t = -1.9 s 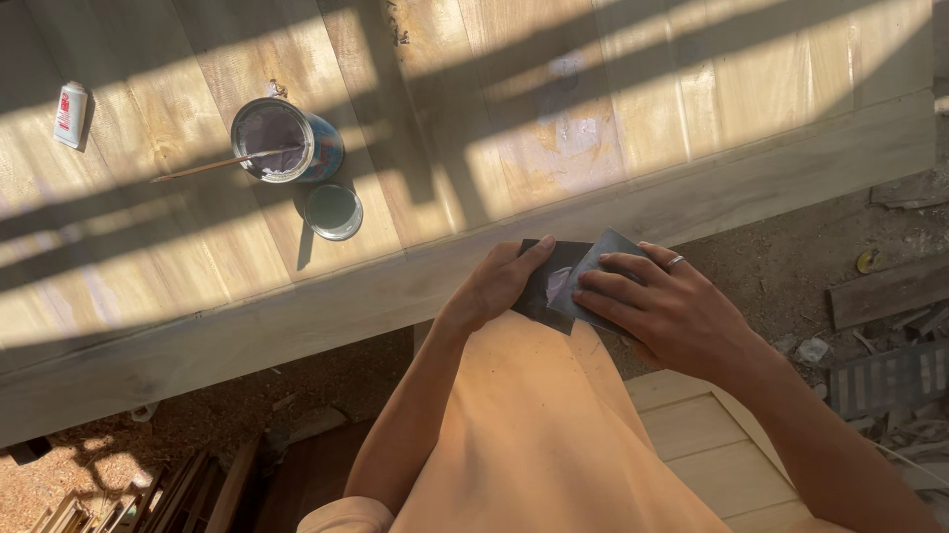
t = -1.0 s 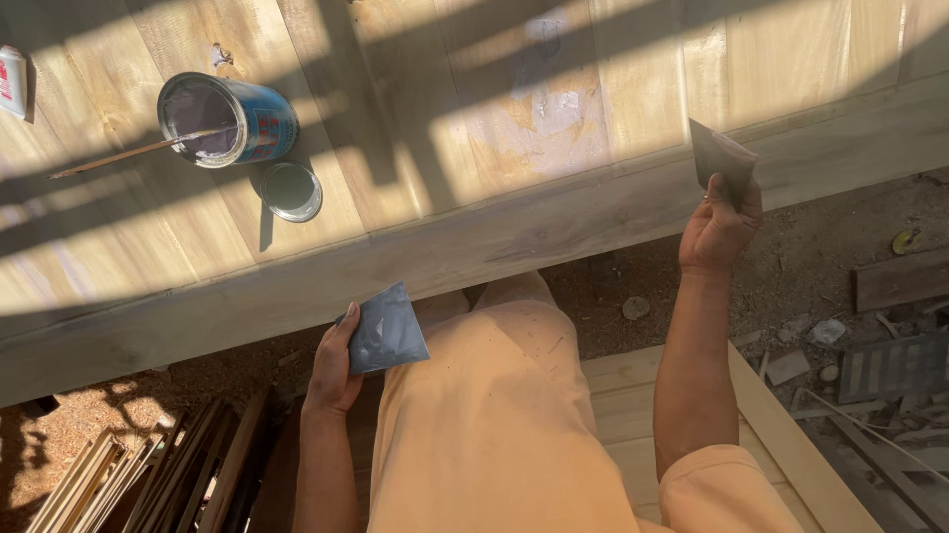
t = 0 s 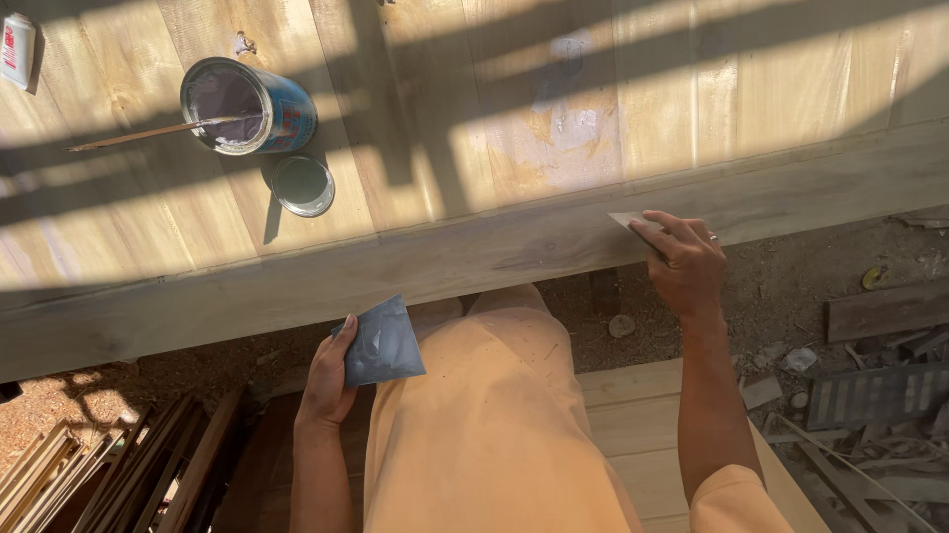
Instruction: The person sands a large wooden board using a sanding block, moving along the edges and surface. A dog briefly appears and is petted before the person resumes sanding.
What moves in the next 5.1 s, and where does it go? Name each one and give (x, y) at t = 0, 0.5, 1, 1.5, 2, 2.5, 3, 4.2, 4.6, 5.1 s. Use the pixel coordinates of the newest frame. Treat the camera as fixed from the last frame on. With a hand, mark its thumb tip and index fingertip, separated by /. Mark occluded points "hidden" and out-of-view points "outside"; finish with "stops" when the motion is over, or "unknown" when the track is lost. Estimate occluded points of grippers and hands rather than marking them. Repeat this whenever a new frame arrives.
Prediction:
dark square metal putty scraper: (383, 343) (387, 347) (392, 344) (400, 340) (397, 335) (403, 327) (417, 334) (435, 339) (442, 340) (447, 341)
gray square metal putty scraper: (639, 228) (630, 230) (635, 226) (590, 226) (591, 232) (605, 224) (648, 216) (651, 208) (649, 207) (648, 217)
left hand: (349, 318)/(371, 327) (354, 320)/(376, 329) (355, 321)/(380, 330) (370, 313)/(394, 322) (368, 303)/(390, 320) (371, 302)/(394, 311) (387, 310)/(410, 319) (406, 309)/(426, 318) (412, 315)/(434, 322) (416, 311)/(437, 323)
right hand: (646, 241)/(637, 228) (636, 233)/(632, 222) (644, 232)/(640, 224) (597, 243)/(581, 219) (594, 245)/(582, 222) (618, 243)/(600, 214) (661, 244)/(642, 205) (665, 235)/(648, 199) (653, 234)/(641, 205) (656, 242)/(641, 210)

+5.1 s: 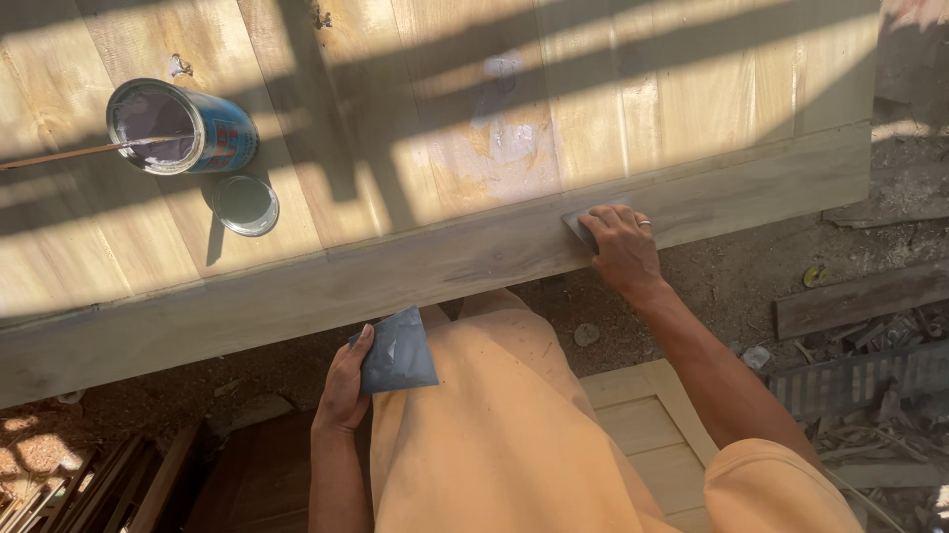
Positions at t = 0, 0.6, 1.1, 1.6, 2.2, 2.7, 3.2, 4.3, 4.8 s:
dark square metal putty scraper: (396, 352) (397, 352) (396, 353) (407, 355) (404, 343) (417, 339) (415, 339) (489, 407) (512, 414)
gray square metal putty scraper: (589, 224) (594, 222) (636, 210) (665, 193) (681, 196) (679, 198) (708, 190) (589, 212) (681, 152)
left hand: (364, 324)/(386, 335) (364, 324)/(386, 334) (363, 329)/(385, 337) (374, 328)/(395, 335) (373, 321)/(396, 326) (390, 313)/(411, 322) (384, 315)/(403, 325) (458, 390)/(475, 399) (480, 414)/(501, 408)
right hand: (598, 247)/(582, 217) (603, 247)/(589, 214) (647, 234)/(630, 204) (678, 218)/(659, 190) (705, 216)/(680, 181) (704, 222)/(681, 189) (728, 213)/(705, 181) (599, 222)/(592, 213) (706, 150)/(676, 145)

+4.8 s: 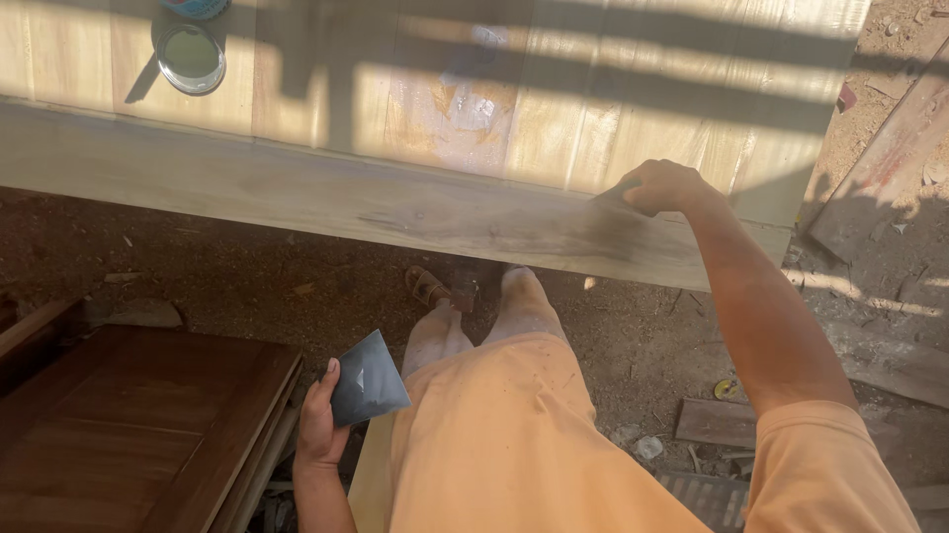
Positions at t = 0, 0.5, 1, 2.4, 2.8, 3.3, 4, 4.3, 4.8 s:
dark square metal putty scraper: (366, 381) (444, 366) (404, 320) (452, 303) (591, 252) (528, 260) (544, 295) (648, 347) (688, 319)
gray square metal putty scraper: (615, 194) (604, 189) (680, 226) (685, 233) (683, 255) (587, 281) (692, 310) (756, 304) (838, 296)
left hand: (332, 368)/(358, 371) (410, 344)/(432, 352) (375, 287)/(392, 304) (431, 267)/(445, 284) (564, 231)/(580, 226) (513, 249)/(527, 216) (514, 288)/(548, 258) (626, 310)/(651, 285) (695, 272)/(686, 291)
right hand: (635, 198)/(614, 188) (626, 198)/(604, 193) (687, 236)/(664, 221) (685, 260)/(679, 226) (705, 280)/(709, 244) (608, 315)/(577, 301) (750, 301)/(739, 265) (728, 228)/(637, 227) (820, 281)/(835, 265)

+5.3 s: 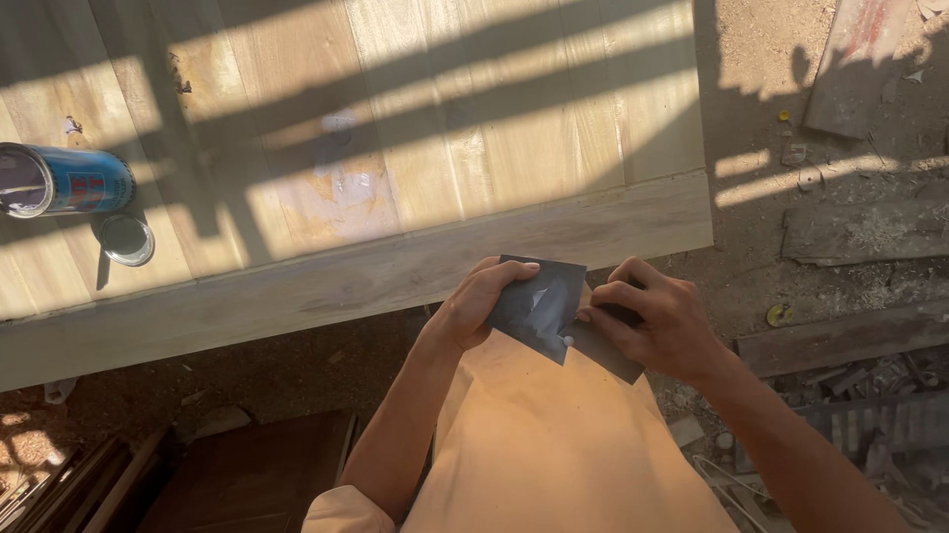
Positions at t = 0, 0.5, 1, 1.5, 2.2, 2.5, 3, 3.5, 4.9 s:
dark square metal putty scraper: (534, 306) (528, 343) (523, 359) (354, 293) (384, 325) (397, 326) (396, 329) (397, 327) (408, 329)
gray square metal putty scraper: (607, 342) (589, 349) (561, 348) (615, 234) (605, 223) (590, 216) (608, 221) (628, 221) (522, 239)
left hand: (530, 261)/(539, 279) (529, 279)/(537, 322) (537, 291)/(540, 332) (310, 282)/(340, 277) (347, 309)/(372, 309) (361, 309)/(386, 310) (361, 312)/(385, 314) (362, 311)/(386, 312) (374, 315)/(393, 315)
right hand: (581, 321)/(593, 309) (568, 313)/(583, 308) (548, 316)/(563, 310) (618, 243)/(619, 207) (605, 238)/(588, 212) (602, 223)/(590, 203) (610, 240)/(588, 213) (632, 242)/(609, 214) (540, 250)/(520, 230)

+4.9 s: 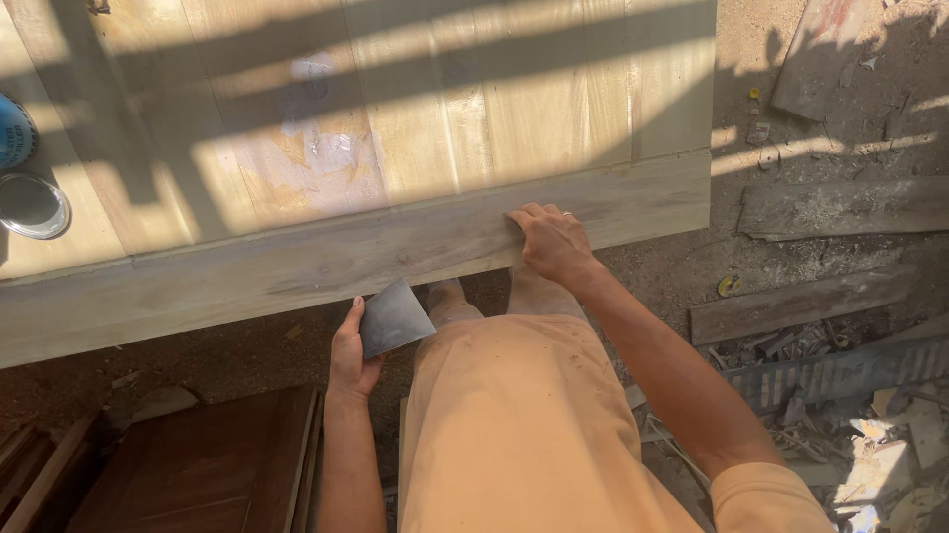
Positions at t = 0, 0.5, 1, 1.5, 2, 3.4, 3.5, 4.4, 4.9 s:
dark square metal putty scraper: (393, 318) (397, 321) (405, 317) (495, 285) (429, 329) (312, 389) (278, 368) (130, 426) (115, 397)
gray square metal putty scraper: (517, 224) (639, 205) (621, 201) (545, 315) (496, 313) (393, 320) (356, 305) outside (146, 8)
left hand: (355, 304)/(376, 303) (361, 302)/(380, 301) (369, 293)/(391, 292) (469, 276)/(491, 247) (391, 320)/(417, 285) (331, 396)/(273, 361) (295, 373)/(259, 327) (100, 427)/(126, 407) (80, 395)/(118, 375)
right hand: (537, 237)/(516, 213) (648, 230)/(620, 195) (636, 218)/(617, 188) (567, 333)/(534, 318) (525, 331)/(467, 318) (381, 295)/(359, 270) (346, 295)/(325, 268) outside (179, 42)/(123, 21)

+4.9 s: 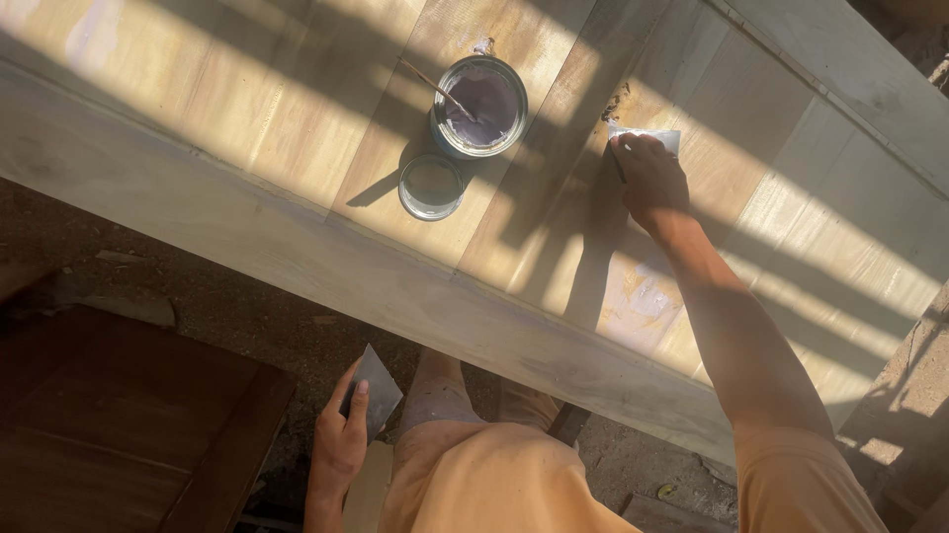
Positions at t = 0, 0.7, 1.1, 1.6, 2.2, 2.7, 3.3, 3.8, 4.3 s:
dark square metal putty scraper: (374, 389) (509, 401) outside outside outside outside (204, 486) (274, 512) (283, 508)
gray square metal putty scraper: (642, 147) (598, 353) outside outside outside (235, 455) (524, 259) (623, 126) (636, 145)
left hand: (363, 377)/(365, 361) (470, 400)/(481, 358) outside/(475, 499) outside outside/(232, 494) outside/(42, 501) (176, 490)/(186, 430) (254, 508)/(249, 476) (259, 503)/(252, 467)
right hand: (635, 175)/(614, 136) (594, 419)/(562, 391) outside (585, 493)/(568, 463) (353, 431)/(342, 435) (230, 445)/(226, 389) (519, 265)/(516, 253) (640, 120)/(624, 107) (653, 157)/(638, 142)

